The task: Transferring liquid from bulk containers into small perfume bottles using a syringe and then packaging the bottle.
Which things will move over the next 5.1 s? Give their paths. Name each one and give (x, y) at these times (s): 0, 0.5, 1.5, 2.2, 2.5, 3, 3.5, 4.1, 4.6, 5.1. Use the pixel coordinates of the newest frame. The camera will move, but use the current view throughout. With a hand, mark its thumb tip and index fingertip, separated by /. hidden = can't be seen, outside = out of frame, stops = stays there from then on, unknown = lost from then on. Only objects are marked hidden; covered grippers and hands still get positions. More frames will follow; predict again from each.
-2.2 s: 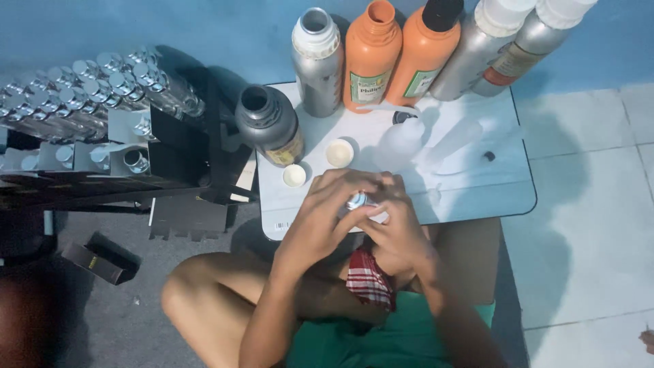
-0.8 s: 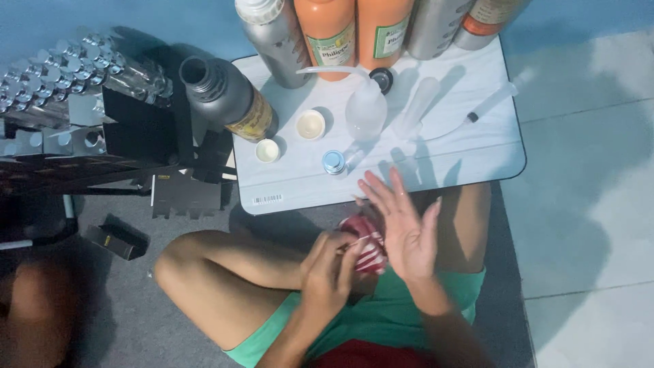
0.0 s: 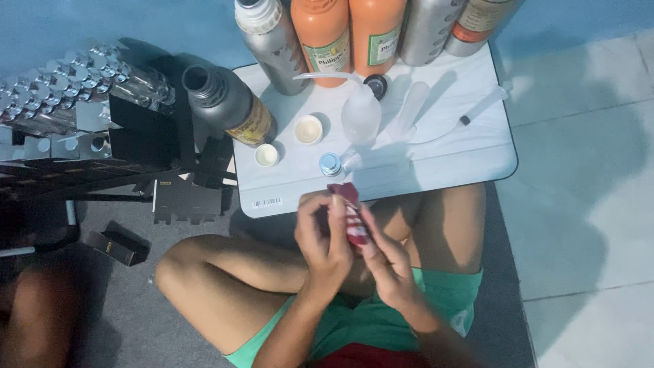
clear glass perfume bottle: (332, 167) (332, 167) (332, 167) (330, 170) (324, 186) (318, 191) (336, 203) (340, 213) (395, 193) (394, 195)
silver perfume cap: (329, 163) (329, 163) (329, 163) (329, 161) (324, 175) (308, 172) (324, 185) (329, 182) (428, 168) (437, 168)
red and white checked cloth: (349, 213) (351, 224) (340, 249) (348, 184) (340, 199) (333, 223) (358, 227) (375, 248) (368, 208) (372, 212)
left hand: (336, 206)/(331, 202) (287, 291)/(328, 195) (309, 244)/(319, 181) (349, 177)/(334, 155) (348, 183)/(325, 165) (322, 171)/(309, 163) (332, 194)/(333, 176) (319, 175)/(343, 166) (346, 249)/(347, 181) (333, 218)/(325, 196)
right hand: (360, 249)/(362, 216) (364, 247)/(356, 240) (365, 269)/(362, 276) (339, 199)/(357, 170) (341, 202)/(361, 175) (328, 220)/(338, 190) (344, 231)/(336, 229) (385, 235)/(363, 251) (389, 185)/(368, 177) (423, 178)/(399, 184)

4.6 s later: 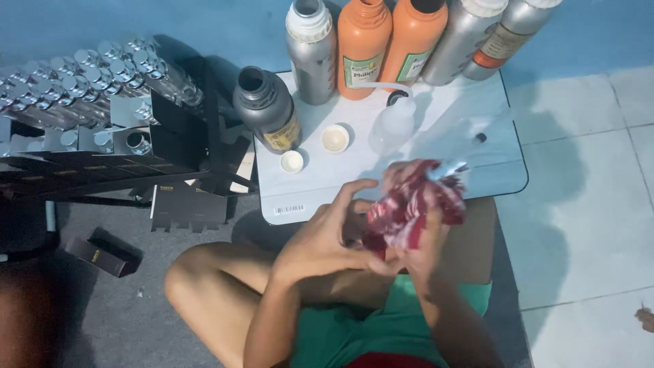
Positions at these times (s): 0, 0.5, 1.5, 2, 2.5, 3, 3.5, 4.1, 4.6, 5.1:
clear glass perfume bottle: (429, 196) (431, 198) (365, 252) (359, 208) (304, 185) (306, 178) stops
silver perfume cap: (457, 174) (467, 174) (363, 245) (356, 198) (302, 182) (304, 176) (302, 175) (308, 178) (302, 181) (299, 180)
red and white checked cloth: (411, 210) (412, 214) (371, 274) (366, 230) (385, 202) (343, 207) (385, 172) (335, 152) (368, 164) (358, 158)
large cream bottle cap: (335, 138) (335, 138) (335, 138) (335, 138) (335, 138) (335, 138) (335, 138) (320, 123) (321, 113) (321, 113)
left hand: (382, 250)/(380, 185) (362, 222)/(353, 200) (364, 262)/(373, 230) (366, 215)/(359, 188) (325, 193)/(304, 168) (324, 184)/(305, 163) (323, 184)/(303, 163) (326, 189)/(308, 167) (323, 188)/(305, 166) (320, 188)/(300, 164)
right hand: (419, 190)/(394, 182) (452, 183)/(427, 189) (358, 275)/(361, 235) (355, 233)/(358, 213) (389, 213)/(396, 175) (334, 240)/(348, 201) (383, 193)/(388, 171) (332, 186)/(338, 152) (372, 184)/(374, 166) (367, 178)/(363, 162)

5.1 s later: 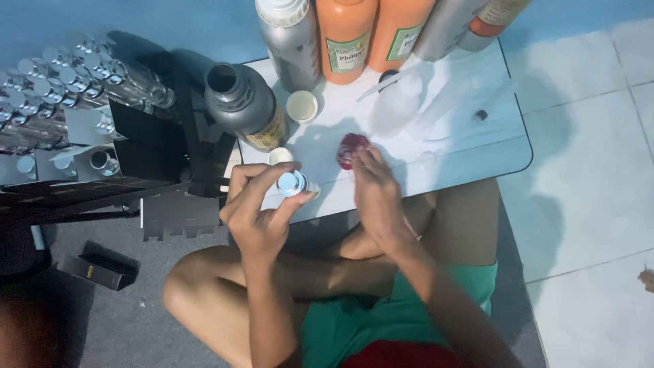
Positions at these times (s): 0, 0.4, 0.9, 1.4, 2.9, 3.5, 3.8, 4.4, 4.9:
clear glass perfume bottle: (296, 185) (275, 193) (243, 209) (243, 208) (284, 197) (329, 185) (339, 186) stops
silver perfume cap: (289, 183) (254, 194) (216, 214) (218, 211) (263, 197) (302, 173) (311, 173) (302, 183) (305, 177)
red and white checked cloth: (353, 150) (328, 147) (277, 186) (297, 160) (404, 168) (362, 197) (357, 226) (398, 232) (390, 224)
small cream bottle plug: (280, 156) (280, 156) (280, 156) (313, 138) (303, 131) stops
left hand: (314, 190)/(290, 165) (282, 198)/(252, 172) (243, 218)/(213, 192) (249, 215)/(216, 187) (294, 202)/(263, 177) (312, 177)/(306, 157) (318, 180)/(315, 156) (307, 187)/(295, 166) (318, 180)/(300, 165)
right hand: (364, 171)/(358, 154) (342, 167)/(331, 146) (294, 214)/(276, 191) (309, 181)/(301, 163) (410, 193)/(409, 172) (379, 193)/(377, 176) (373, 194)/(348, 178) (410, 191)/(387, 206) (401, 201)/(384, 189)

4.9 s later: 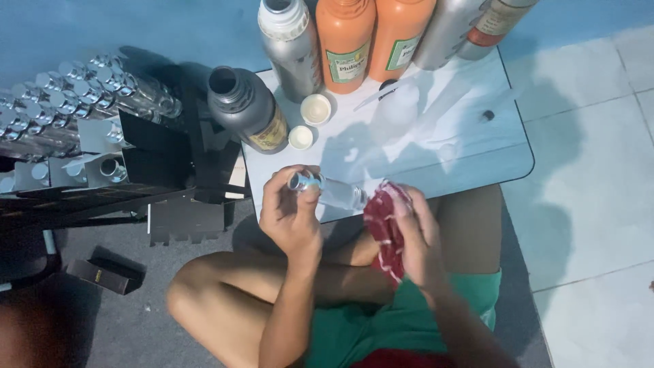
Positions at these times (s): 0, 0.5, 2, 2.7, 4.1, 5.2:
clear glass perfume bottle: (333, 192) (332, 197) (349, 200) (327, 193) (437, 220) (429, 208)
silver perfume cap: (301, 182) (299, 186) (339, 189) (299, 166) (82, 165) (303, 188)
red and white checked cloth: (387, 227) (371, 211) (354, 243) (372, 248) (420, 317) (420, 317)
left hand: (314, 185)/(297, 171) (311, 189)/(294, 174) (365, 212)/(340, 170) (307, 186)/(294, 143) (119, 130)/(141, 138) (314, 173)/(313, 180)
right hand: (397, 205)/(381, 192) (360, 223)/(362, 201) (376, 204)/(364, 191) (370, 248)/(373, 226) (426, 225)/(420, 220) (425, 211)/(408, 190)

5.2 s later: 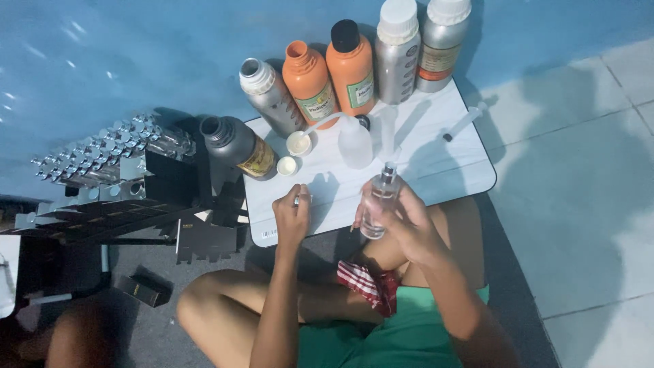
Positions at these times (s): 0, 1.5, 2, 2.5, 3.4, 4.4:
clear glass perfume bottle: (379, 204) (385, 211) (341, 227) (349, 234) (353, 236) (511, 151)
silver perfume cap: (297, 201) (267, 222) (273, 217) (279, 219) (280, 223) (301, 208)
left hand: (304, 188)/(307, 195) (246, 225)/(273, 213) (249, 218)/(282, 206) (257, 220)/(283, 204) (258, 221)/(290, 215) (300, 200)/(307, 205)
right hand: (372, 206)/(363, 192) (394, 203)/(376, 199) (334, 228)/(330, 219) (380, 231)/(369, 216) (355, 241)/(337, 232) (600, 157)/(482, 165)

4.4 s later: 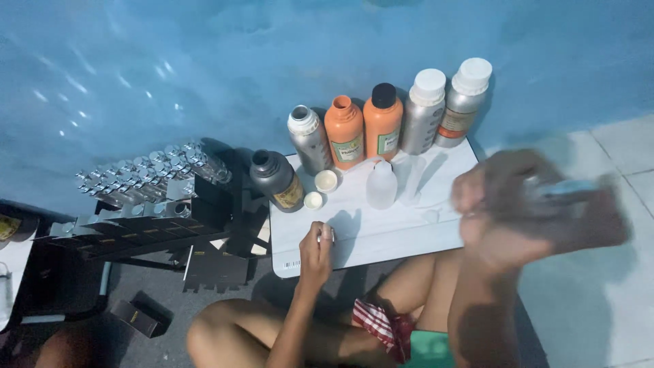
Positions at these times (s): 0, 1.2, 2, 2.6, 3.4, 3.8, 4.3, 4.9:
clear glass perfume bottle: (531, 196) (462, 156) (540, 116) (556, 242) (440, 236) (452, 253) (451, 239) (363, 261)
silver perfume cap: (325, 236) (323, 233) (327, 236) (327, 234) (323, 232) (324, 233) (330, 263) (322, 262)
left hand: (326, 228)/(330, 234) (326, 225)/(329, 235) (329, 227)/(330, 234) (330, 225)/(331, 234) (328, 224)/(328, 234) (328, 223)/(328, 233) (335, 258)/(334, 259) (331, 271)/(320, 246)
right hand: (606, 207)/(507, 207) (527, 131)/(462, 137) (610, 86)/(549, 91) (530, 243)/(584, 221) (508, 226)/(442, 237) (534, 256)/(462, 251) (516, 219)/(458, 235) (390, 220)/(353, 254)

